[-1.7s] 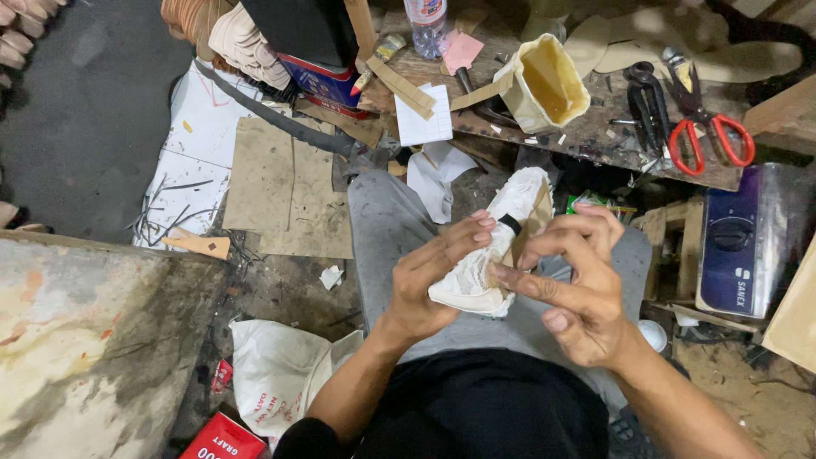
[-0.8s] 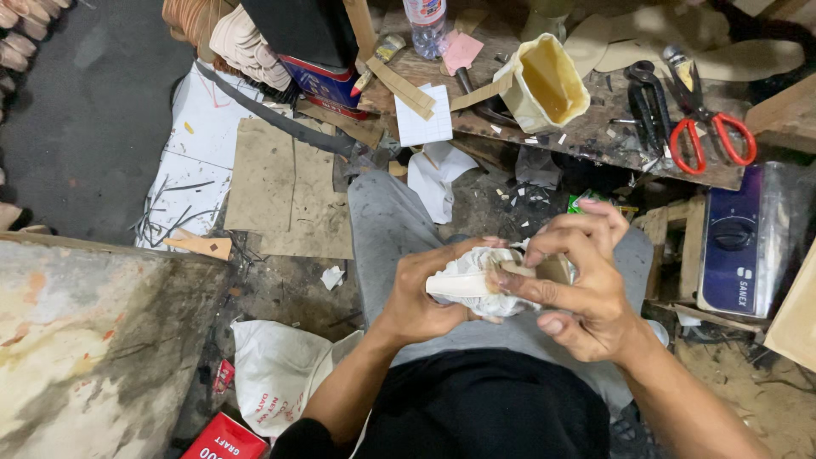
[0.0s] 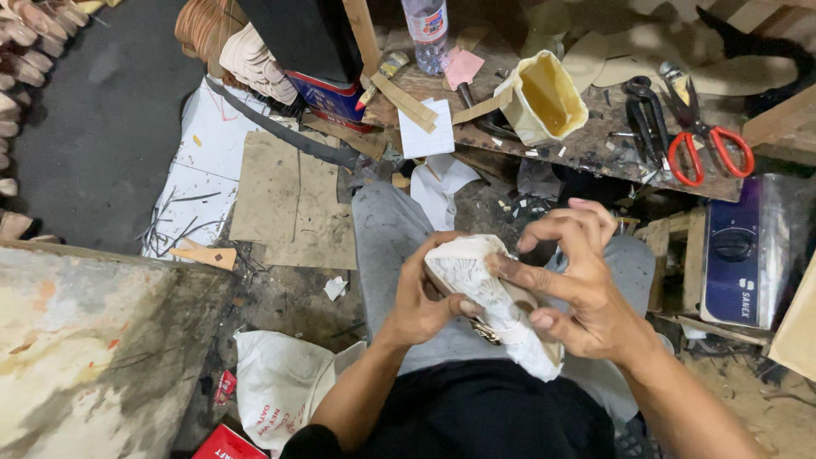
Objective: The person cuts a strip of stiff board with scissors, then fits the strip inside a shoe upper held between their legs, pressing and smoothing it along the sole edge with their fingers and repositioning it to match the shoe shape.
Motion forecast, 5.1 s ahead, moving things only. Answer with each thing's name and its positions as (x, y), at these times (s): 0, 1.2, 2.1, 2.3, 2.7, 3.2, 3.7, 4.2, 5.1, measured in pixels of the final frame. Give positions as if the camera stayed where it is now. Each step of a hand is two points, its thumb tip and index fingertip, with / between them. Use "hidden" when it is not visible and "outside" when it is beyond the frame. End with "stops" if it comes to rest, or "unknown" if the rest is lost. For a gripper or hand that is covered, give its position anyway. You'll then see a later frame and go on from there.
white lace shoe upper on a last: (495, 303) (482, 312) (476, 315) (476, 313) (477, 304) (477, 305) (473, 305) (473, 306) (460, 300)
left hand: (475, 305)/(469, 239) (449, 243)/(463, 210) (444, 246)/(466, 209) (448, 248)/(463, 210) (451, 256)/(456, 212) (439, 270)/(461, 220) (434, 268)/(463, 220) (433, 266)/(463, 219) (418, 243)/(470, 215)
right hand: (528, 318)/(493, 262) (503, 282)/(483, 234) (507, 284)/(484, 248) (508, 279)/(488, 241) (516, 278)/(498, 240) (518, 289)/(499, 252) (513, 294)/(496, 252) (510, 291)/(494, 252) (530, 282)/(496, 252)

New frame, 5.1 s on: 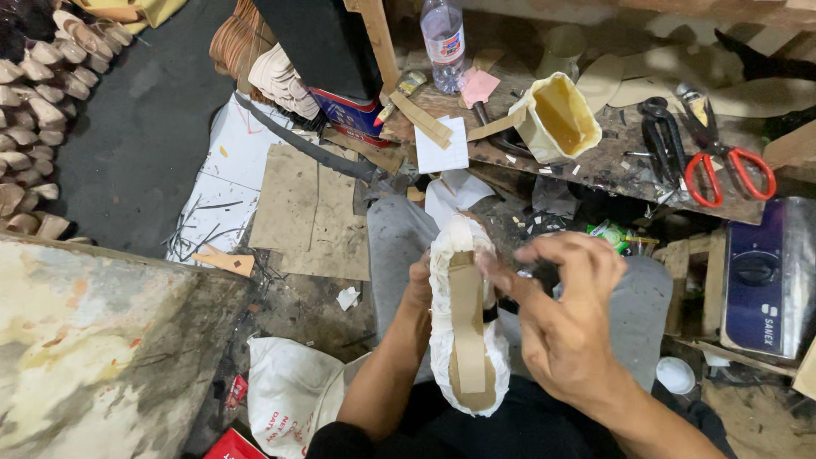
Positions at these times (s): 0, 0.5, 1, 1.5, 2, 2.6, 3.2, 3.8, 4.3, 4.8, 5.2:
white lace shoe upper on a last: (467, 316) (439, 320) (415, 308) (476, 295) (472, 298) (467, 300) (468, 303) (466, 299) (467, 297) (465, 293) (463, 292)
left hand: (426, 258)/(479, 232) (391, 286)/(430, 267) (377, 271)/(411, 246) (447, 269)/(458, 214) (447, 277)/(452, 219) (437, 277)/(448, 220) (430, 277)/(452, 224) (425, 273)/(451, 224) (425, 270)/(450, 226) (427, 267)/(446, 223) (429, 267)/(442, 223)
right hand: (533, 300)/(499, 269) (594, 165)/(566, 127) (589, 151)/(569, 151) (541, 307)/(504, 229) (525, 291)/(513, 225) (512, 303)/(495, 250) (504, 314)/(488, 265) (492, 335)/(476, 290) (486, 352)/(467, 302) (479, 342)/(463, 307) (481, 327)/(464, 295)

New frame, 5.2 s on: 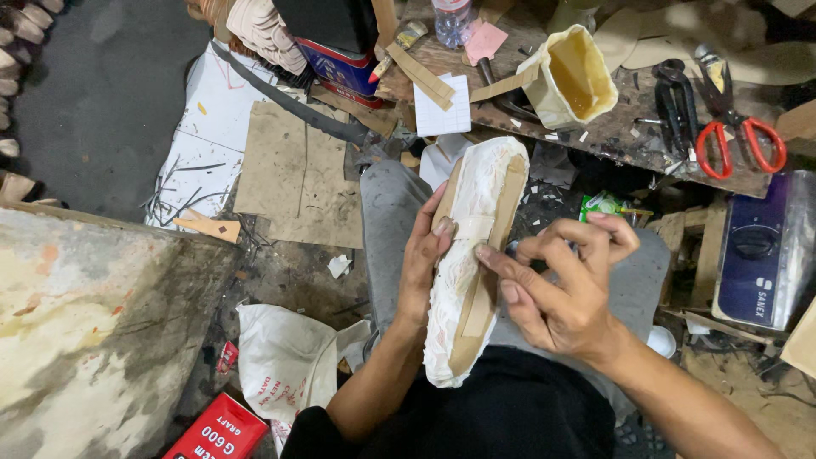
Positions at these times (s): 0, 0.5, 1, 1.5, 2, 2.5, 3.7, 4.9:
white lace shoe upper on a last: (474, 260) (473, 262) (476, 269) (430, 281) (428, 251) (493, 231) (504, 245) (495, 246)
left hand: (440, 233)/(451, 186) (435, 233)/(457, 188) (440, 238)/(463, 195) (390, 251)/(439, 229) (383, 251)/(411, 201) (460, 247)/(460, 180) (465, 258)/(473, 188) (456, 240)/(466, 187)
right hand: (497, 297)/(479, 263) (496, 297)/(479, 260) (501, 282)/(487, 243) (603, 124)/(585, 77) (605, 108)/(586, 107) (563, 256)/(512, 203) (569, 270)/(520, 236) (521, 314)/(489, 275)

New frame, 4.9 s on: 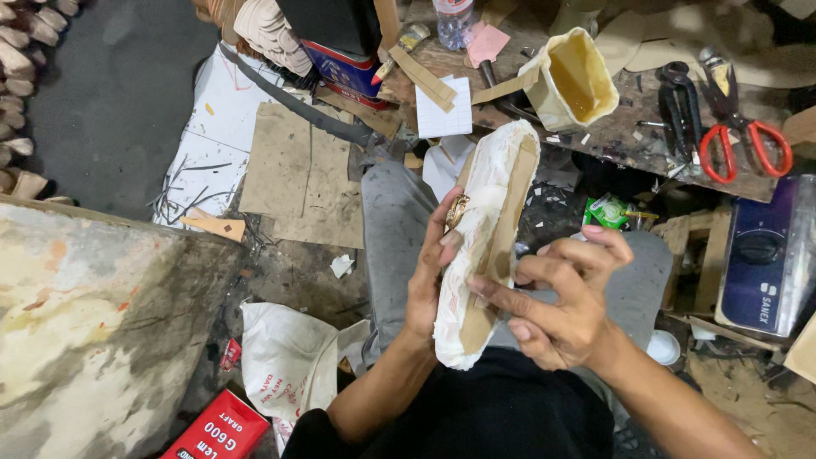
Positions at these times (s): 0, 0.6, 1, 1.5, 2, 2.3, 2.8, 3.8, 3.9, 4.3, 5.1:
white lace shoe upper on a last: (486, 245) (477, 243) (475, 246) (477, 247) (433, 249) (427, 256) (477, 226) (491, 238) stops
left hand: (446, 238)/(459, 186) (439, 233)/(453, 190) (438, 235)/(451, 191) (441, 239)/(450, 192) (393, 246)/(411, 203) (386, 252)/(405, 211) (436, 227)/(446, 176) (447, 235)/(463, 183) (448, 237)/(463, 184) (446, 230)/(465, 187) (448, 222)/(466, 188)
right hand: (509, 313)/(479, 274) (490, 318)/(472, 277) (492, 312)/(470, 278) (494, 295)/(471, 263) (617, 127)/(583, 93) (597, 104)/(578, 101) (531, 265)/(507, 215) (510, 303)/(489, 253) (505, 319)/(483, 268) (504, 333)/(480, 280) (495, 345)/(470, 295)

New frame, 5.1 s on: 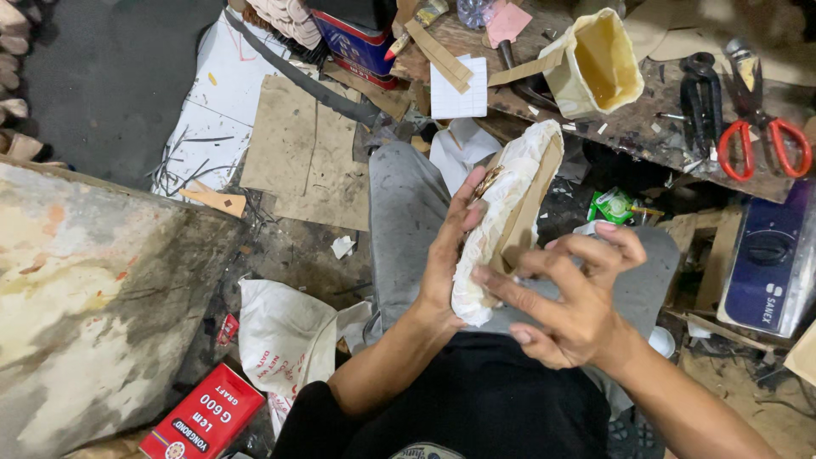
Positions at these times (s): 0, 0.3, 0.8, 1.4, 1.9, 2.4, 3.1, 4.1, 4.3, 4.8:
white lace shoe upper on a last: (506, 222) (504, 225) (499, 226) (497, 227) (500, 226) (512, 231) (517, 236) (518, 240) (543, 234) (459, 191)
left hand: (467, 201)/(485, 167) (469, 204)/(484, 173) (466, 205)/(480, 175) (462, 204)/(477, 177) (469, 227)/(479, 173) (465, 252)/(490, 178) (462, 257)/(492, 183) (449, 243)/(501, 182) (443, 243)/(516, 185) (452, 236)/(394, 158)
right hand: (513, 329)/(487, 277) (508, 336)/(485, 289) (502, 330)/(478, 291) (506, 338)/(481, 303) (510, 300)/(492, 267) (533, 279)/(517, 242) (548, 264)/(539, 223) (713, 207)/(701, 127) (724, 174)/(664, 117) (669, 169)/(630, 114)

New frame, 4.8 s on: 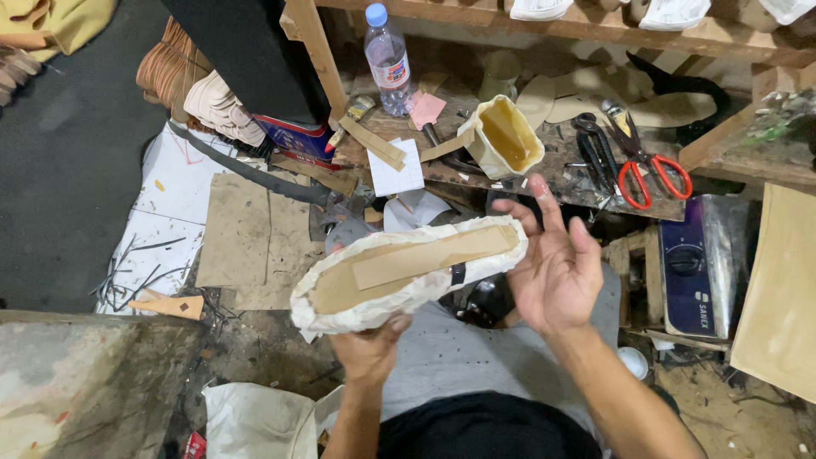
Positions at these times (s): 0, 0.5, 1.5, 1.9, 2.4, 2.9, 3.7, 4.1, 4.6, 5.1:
white lace shoe upper on a last: (408, 272) (384, 307) (471, 285) (466, 293) (471, 310) (476, 320) (473, 327) (473, 326) (472, 328) (476, 335)
left hand: (409, 317)/(344, 251) (414, 338)/(340, 293) (493, 311)/(451, 274) (489, 325)/(447, 277) (488, 351)/(453, 273) (491, 365)/(459, 277) (488, 372)/(455, 282) (485, 374)/(454, 279) (484, 372)/(457, 278) (487, 376)/(462, 278)
right hand: (576, 226)/(536, 184) (530, 154)/(509, 144) (558, 377)/(474, 308) (530, 366)/(475, 307) (528, 347)/(478, 306) (528, 357)/(473, 316) (507, 384)/(474, 338) (500, 375)/(472, 328) (501, 373)/(472, 329) (506, 361)/(475, 317)

